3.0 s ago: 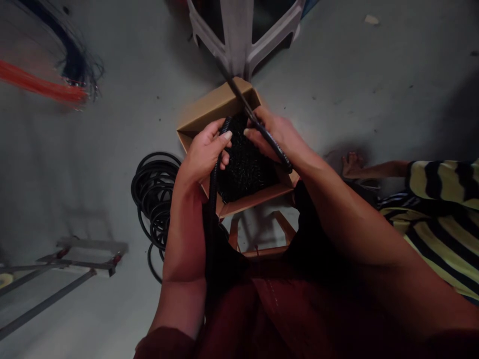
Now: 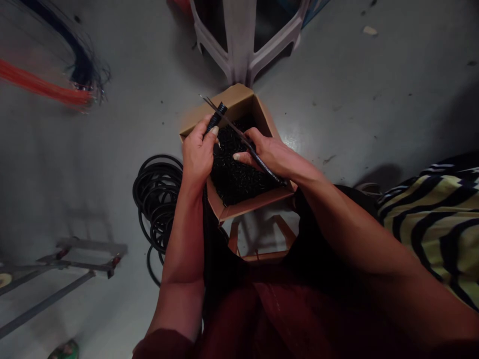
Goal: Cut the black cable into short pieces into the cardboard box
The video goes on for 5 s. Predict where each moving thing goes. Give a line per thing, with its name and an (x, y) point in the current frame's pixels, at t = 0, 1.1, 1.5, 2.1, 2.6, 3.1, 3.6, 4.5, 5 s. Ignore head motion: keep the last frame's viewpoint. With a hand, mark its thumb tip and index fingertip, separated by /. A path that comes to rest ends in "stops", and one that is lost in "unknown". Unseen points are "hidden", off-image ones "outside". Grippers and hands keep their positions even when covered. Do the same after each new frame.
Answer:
large black scissors: (246, 142) (243, 141) (243, 146) (247, 152) (250, 154) (251, 133) (265, 112) (271, 106) (248, 129)
long black corrugated cable: hidden (218, 126) (216, 133) (218, 144) (220, 144) (220, 132) (244, 136) (247, 132) (216, 118)
right hand: (236, 157)/(241, 143) (243, 152)/(241, 143) (244, 151)/(243, 148) (250, 156)/(250, 151) (252, 158)/(252, 152) (249, 145)/(247, 139) (247, 120)/(248, 128) (256, 115)/(259, 118) (240, 148)/(242, 130)

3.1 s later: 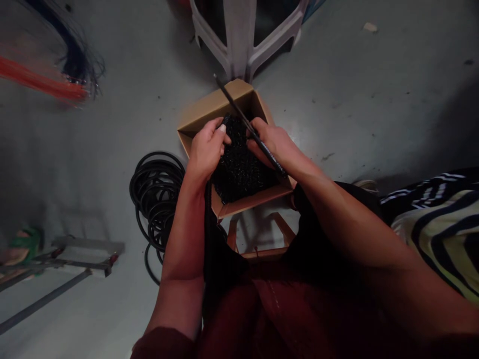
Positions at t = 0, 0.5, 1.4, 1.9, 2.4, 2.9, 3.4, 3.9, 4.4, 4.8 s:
large black scissors: (251, 129) (267, 107) (273, 101) (249, 125) (247, 131) (247, 135) (245, 133) (244, 141) stops
long black corrugated cable: (220, 128) (245, 132) (248, 127) (216, 113) (214, 111) (220, 117) (221, 117) (220, 125) (219, 129) (220, 129)
left hand: (225, 122)/(231, 118) (245, 132)/(252, 125) (246, 131)/(249, 126) (216, 118)/(219, 109) (214, 115)/(219, 106) (220, 122)/(224, 113) (222, 123)/(226, 116) (222, 130)/(225, 133) (224, 131)/(226, 139) (223, 129)/(226, 138)
right hand: (249, 141)/(247, 135) (248, 115)/(249, 124) (258, 110)/(261, 113) (240, 145)/(242, 126) (238, 156)/(241, 137) (237, 157)/(241, 140) (237, 150)/(239, 138) (246, 153)/(241, 145) stops

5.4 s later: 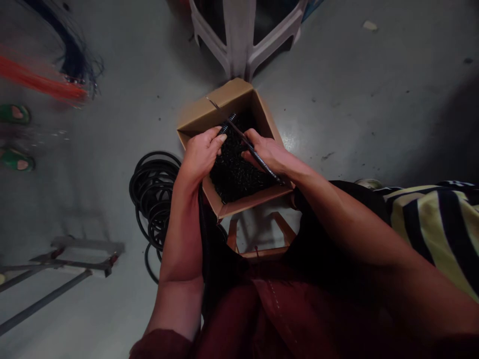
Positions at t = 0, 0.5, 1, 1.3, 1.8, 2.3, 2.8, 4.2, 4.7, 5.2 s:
large black scissors: (245, 140) (245, 142) (247, 149) (249, 149) (260, 129) (268, 107) (276, 101) (285, 139) (293, 252) (278, 250)
long black corrugated cable: (223, 130) (223, 130) (221, 138) (224, 138) (220, 122) (247, 138) (253, 157) (248, 145) (210, 213) (183, 269)
left hand: (228, 133)/(229, 139) (224, 133)/(226, 144) (223, 140)/(225, 150) (225, 142)/(225, 150) (220, 122)/(227, 126) (254, 143)/(256, 131) (270, 146)/(268, 132) (245, 152)/(246, 152) (201, 230)/(208, 215) (178, 293)/(179, 254)
right hand: (245, 154)/(242, 144) (247, 150)/(244, 146) (250, 154)/(249, 150) (253, 157)/(253, 151) (252, 138)/(253, 133) (252, 116)/(251, 121) (268, 119)/(265, 109) (274, 149)/(274, 142) (283, 242)/(280, 237) (266, 261)/(270, 246)

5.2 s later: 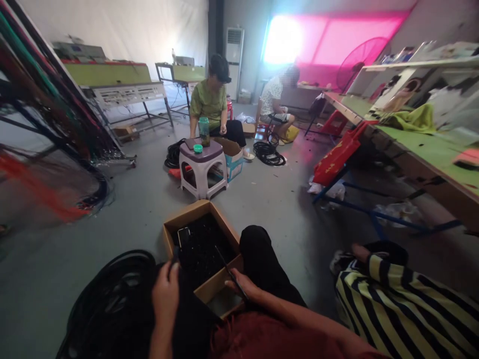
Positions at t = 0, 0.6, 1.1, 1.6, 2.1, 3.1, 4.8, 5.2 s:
large black scissors: (231, 275) (219, 274) (220, 276) (224, 275) (225, 277) (224, 274) stops
long black corrugated cable: (174, 261) (192, 263) (204, 273) (204, 270) (209, 270) hidden (208, 268) (209, 268)
left hand: (172, 265)/(170, 262) (190, 270)/(192, 265) (202, 278)/(203, 273) (206, 273)/(204, 266) (210, 273)/(209, 266) unknown
right hand: (225, 285)/(226, 276) (216, 287)/(214, 273) (220, 290)/(220, 277) stops

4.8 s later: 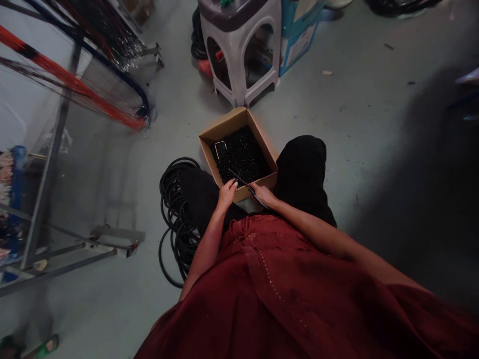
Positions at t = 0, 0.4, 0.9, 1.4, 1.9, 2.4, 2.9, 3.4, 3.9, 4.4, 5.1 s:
large black scissors: (250, 187) (250, 187) (253, 184) (253, 180) (259, 179) (258, 179) (250, 184) (250, 189) stops
long black corrugated cable: (234, 182) (235, 181) (235, 183) (246, 192) (247, 192) (238, 182) (232, 179) (233, 181) (235, 182) stops
left hand: (237, 183)/(236, 178) (237, 183)/(237, 179) (237, 186)/(237, 179) (246, 197)/(246, 185) (246, 197)/(248, 190) (237, 187)/(237, 183) (232, 184)/(232, 180) (233, 185)/(233, 178) (236, 186)/(236, 178) (237, 185)/(236, 181) (239, 188)/(239, 183)
right hand: (252, 194)/(248, 190) (252, 194)/(249, 190) (252, 191)/(250, 188) (247, 186)/(250, 187) (253, 185)/(254, 184) (251, 184)/(251, 182) (246, 193)/(248, 185) (245, 196)/(247, 188) (245, 195)/(246, 188) (247, 195)/(247, 190) (252, 195)/(248, 190)

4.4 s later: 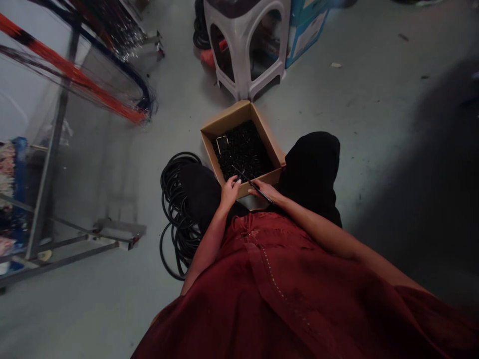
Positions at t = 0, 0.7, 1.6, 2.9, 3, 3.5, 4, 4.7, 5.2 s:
large black scissors: (251, 184) (252, 185) (252, 185) (254, 180) (254, 180) (254, 178) (259, 176) (266, 174) (252, 183)
long black corrugated cable: (237, 178) (238, 180) (238, 180) (236, 180) (237, 180) (233, 177) (249, 191) (245, 181) (234, 176)
left hand: (240, 181)/(238, 177) (241, 184)/(241, 180) (241, 184)/(241, 179) (240, 182)/(241, 179) (240, 182)/(240, 178) (235, 181)/(236, 177) (250, 193)/(253, 192) (243, 187)/(244, 182) (235, 180)/(234, 175)
right hand: (249, 191)/(249, 186) (255, 192)/(250, 187) (255, 192)/(251, 188) (256, 189)/(253, 185) (255, 188)/(253, 185) (250, 187)/(251, 184) (253, 186)/(255, 181) (257, 177)/(259, 173) (249, 192)/(250, 185)

